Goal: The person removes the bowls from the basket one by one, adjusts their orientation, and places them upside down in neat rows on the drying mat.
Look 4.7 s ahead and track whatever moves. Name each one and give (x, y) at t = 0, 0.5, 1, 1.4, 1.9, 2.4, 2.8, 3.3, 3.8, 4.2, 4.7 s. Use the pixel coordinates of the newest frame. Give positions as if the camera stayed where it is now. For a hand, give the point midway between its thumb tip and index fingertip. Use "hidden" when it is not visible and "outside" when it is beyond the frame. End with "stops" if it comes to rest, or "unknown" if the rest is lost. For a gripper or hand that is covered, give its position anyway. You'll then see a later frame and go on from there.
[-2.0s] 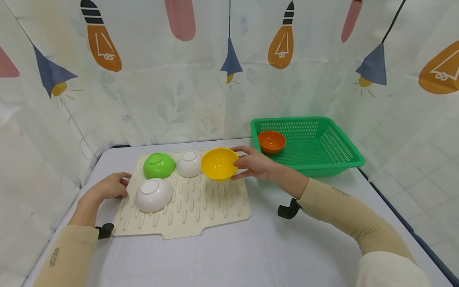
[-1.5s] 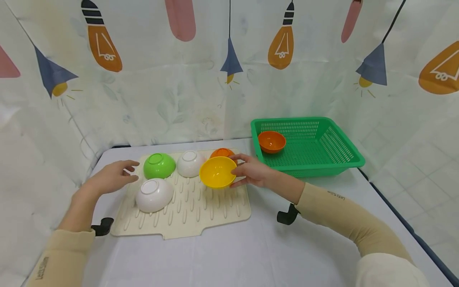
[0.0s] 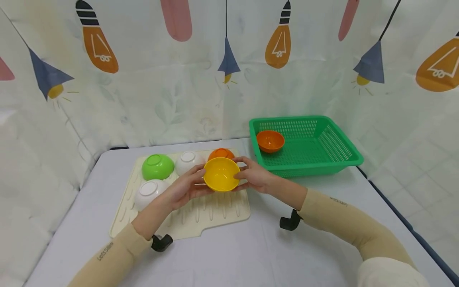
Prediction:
yellow bowl: (222, 175) (218, 177) (215, 176) (218, 182) (220, 185) (223, 187) (220, 186) (214, 185) (198, 188) (190, 190) (189, 191)
left hand: (199, 168) (197, 173) (200, 185) (206, 194) (209, 198) (212, 198) (211, 191) (204, 189) (188, 191) (180, 194) (176, 193)
right hand: (225, 169) (223, 166) (221, 169) (219, 173) (219, 177) (221, 178) (219, 176) (211, 182) (195, 186) (187, 188) (191, 189)

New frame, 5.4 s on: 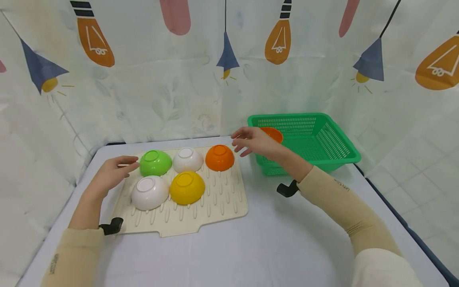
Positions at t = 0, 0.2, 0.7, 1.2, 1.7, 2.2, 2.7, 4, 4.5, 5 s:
orange bowl: (271, 136) (271, 136) (271, 136) (271, 136) (271, 136) (267, 139) (274, 132) (247, 130) (227, 153) (223, 164)
left hand: (127, 162) (116, 168) (113, 181) (114, 181) (114, 181) (113, 182) (113, 182) (113, 176) (137, 161) (176, 159)
right hand: (225, 141) (241, 126) (269, 114) (274, 129) (274, 133) (273, 136) (279, 125) (257, 134) (240, 154) (233, 164)

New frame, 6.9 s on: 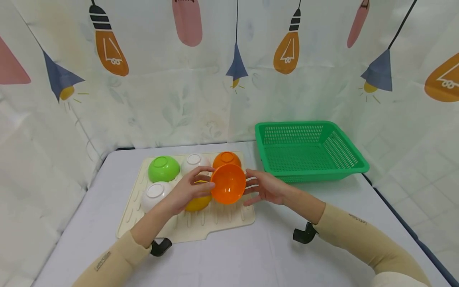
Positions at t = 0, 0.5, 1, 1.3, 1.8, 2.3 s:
left hand: (207, 178) (210, 189) (216, 201) (218, 201) (222, 201) unknown

